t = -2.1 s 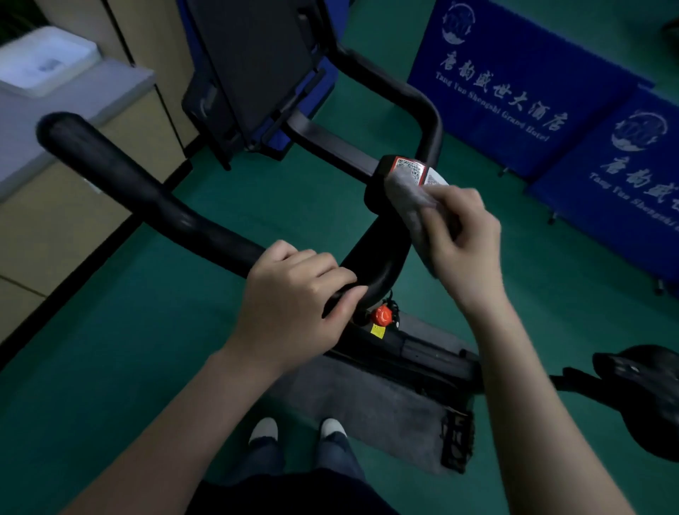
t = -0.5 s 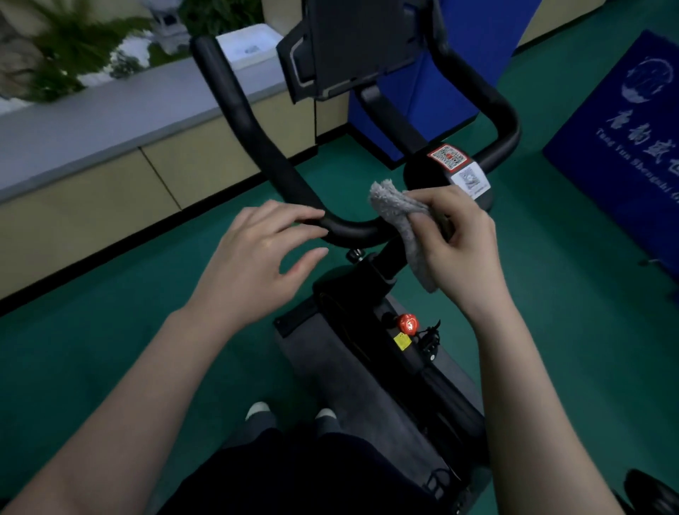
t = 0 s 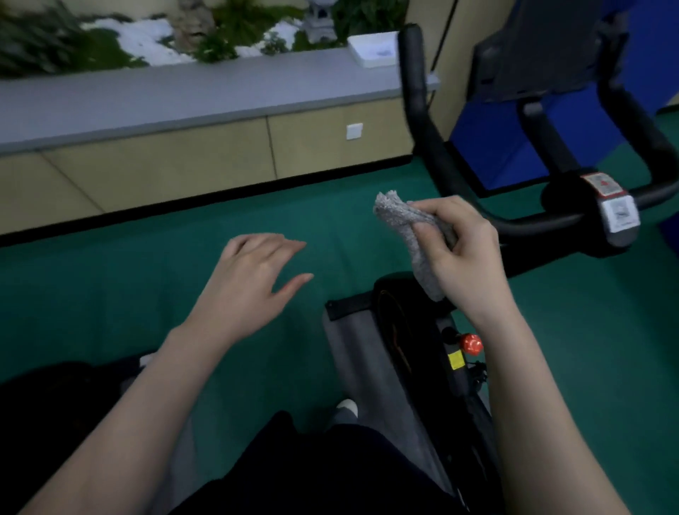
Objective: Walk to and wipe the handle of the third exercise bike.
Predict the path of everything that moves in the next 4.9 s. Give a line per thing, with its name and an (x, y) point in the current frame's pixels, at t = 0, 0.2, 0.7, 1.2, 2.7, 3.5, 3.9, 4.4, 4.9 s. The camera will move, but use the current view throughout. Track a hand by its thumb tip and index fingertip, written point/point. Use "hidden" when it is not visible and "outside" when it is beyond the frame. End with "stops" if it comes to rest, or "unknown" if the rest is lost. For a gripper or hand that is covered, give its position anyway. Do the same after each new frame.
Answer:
gray cleaning cloth: (412, 228) (310, 260) outside outside outside outside outside outside outside
left hand: (314, 277)/(298, 251) (224, 327)/(211, 291) outside outside outside outside outside outside outside
right hand: (418, 223)/(402, 211) (317, 254)/(296, 246) outside outside outside outside outside outside outside

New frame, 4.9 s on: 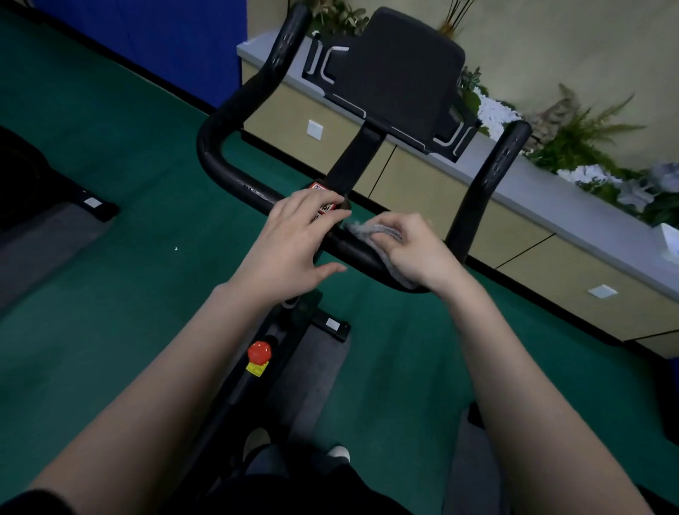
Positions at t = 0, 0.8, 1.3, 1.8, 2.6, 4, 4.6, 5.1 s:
gray cleaning cloth: (377, 242) (419, 330) (325, 281) (332, 291) (434, 307) (405, 255) (412, 255) (460, 279)
left hand: (344, 269)/(343, 210) (341, 260)/(343, 225) (323, 229)/(338, 224) (341, 237)/(346, 224) (376, 261)/(372, 238) stops
right hand: (371, 233)/(357, 233) (429, 329)/(425, 309) (335, 270)/(335, 263) (341, 274)/(343, 267) (443, 302)/(454, 290) (409, 246)/(398, 251) (420, 248)/(407, 252) (471, 289)/(474, 270)

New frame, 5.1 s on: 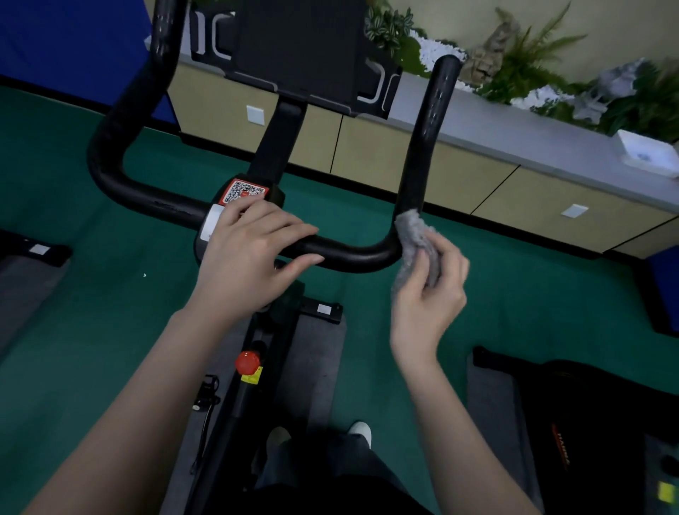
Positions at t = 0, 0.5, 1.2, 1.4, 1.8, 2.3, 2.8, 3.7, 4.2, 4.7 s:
gray cleaning cloth: (415, 246) (377, 280) (362, 297) (372, 298) (401, 251) (412, 224) (416, 193) (400, 195) (404, 176) (428, 219)
left hand: (320, 249)/(311, 224) (319, 249)/(309, 224) (355, 244)/(340, 218) (378, 252)/(361, 230) (379, 252)/(365, 243) (380, 250)/(367, 244) (413, 238)/(388, 227) (416, 235)/(393, 222) stops
right hand: (428, 254)/(427, 233) (389, 264)/(389, 250) (375, 273)/(368, 260) (385, 275)/(380, 264) (398, 261)/(395, 243) (414, 235)/(408, 218) (419, 201)/(407, 187) (397, 187)/(387, 196) (402, 173)/(392, 179) (422, 226)/(430, 201)

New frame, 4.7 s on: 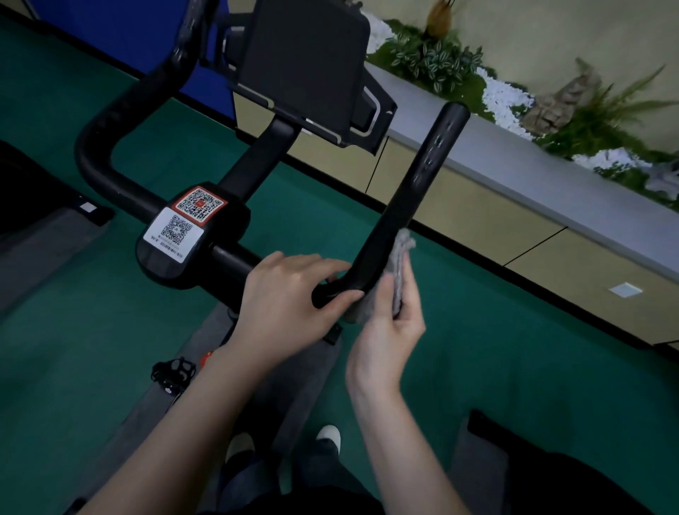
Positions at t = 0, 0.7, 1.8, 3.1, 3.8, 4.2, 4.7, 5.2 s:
gray cleaning cloth: (393, 271) (376, 279) (418, 217) (404, 194) (376, 193) (379, 188) (396, 187) (426, 184)
left hand: (363, 289)/(351, 269) (370, 288)/(354, 262) (385, 251)/(381, 225) (383, 248)/(372, 228) (384, 246)/(372, 226) (383, 247)/(371, 227) (385, 246)/(372, 227) (396, 223)/(384, 200)
right hand: (383, 277)/(400, 252) (388, 260)/(375, 243) (415, 216)/(424, 199) (397, 197)/(392, 188) (375, 202)/(372, 206) (383, 191)/(379, 198) (395, 180)/(390, 185) (427, 196)/(429, 179)

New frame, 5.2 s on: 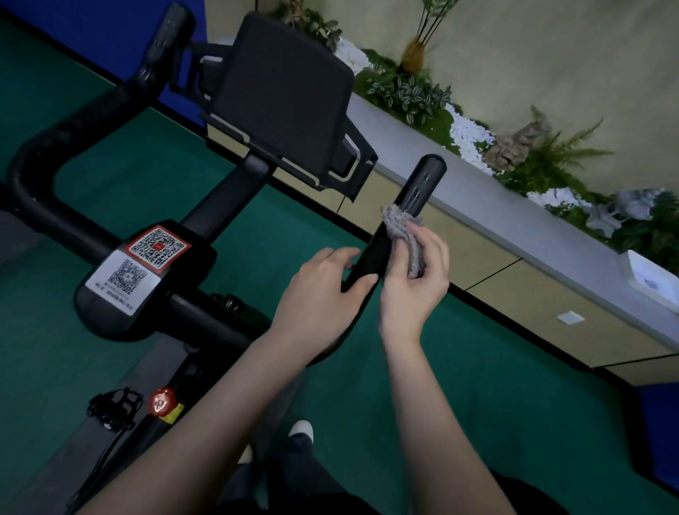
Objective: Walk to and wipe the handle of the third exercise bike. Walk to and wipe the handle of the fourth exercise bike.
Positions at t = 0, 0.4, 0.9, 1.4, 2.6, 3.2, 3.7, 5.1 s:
gray cleaning cloth: (403, 234) (397, 265) (385, 278) (397, 265) (407, 191) (408, 170) (450, 171) (442, 297)
left hand: (373, 273)/(361, 246) (377, 266)/(371, 244) (375, 267)/(375, 247) (382, 247)/(378, 230) (388, 240)/(383, 227) (391, 240)/(385, 228) (389, 239)/(384, 228) (402, 242)/(389, 221)
right hand: (404, 245)/(407, 229) (403, 249)/(395, 239) (386, 257)/(376, 241) (399, 243)/(391, 229) (404, 209)/(396, 196) (407, 164)/(395, 174) (453, 160)/(451, 148) (450, 290)/(446, 279)

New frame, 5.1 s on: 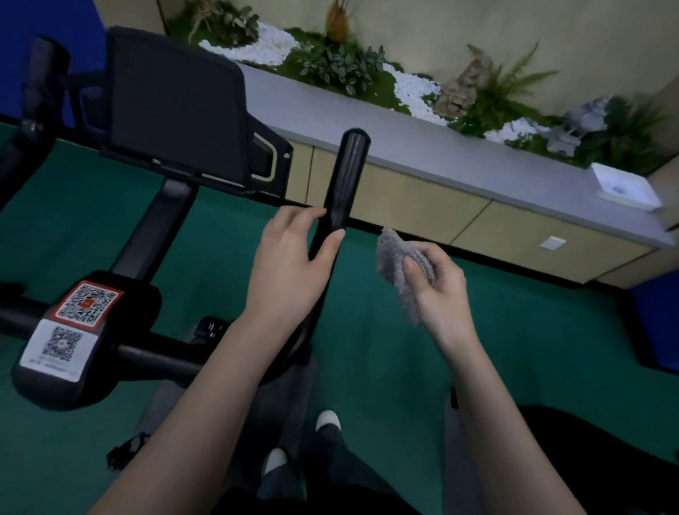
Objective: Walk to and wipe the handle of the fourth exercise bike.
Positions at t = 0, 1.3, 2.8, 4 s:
gray cleaning cloth: (399, 268) (664, 404) (511, 149) (330, 77)
left hand: (339, 227)/(325, 208) (541, 382)/(515, 346) (433, 196)/(411, 193) (303, 119)/(277, 122)
right hand: (405, 258)/(398, 249) (677, 414)/(669, 401) (514, 147)/(511, 142) (331, 74)/(324, 72)

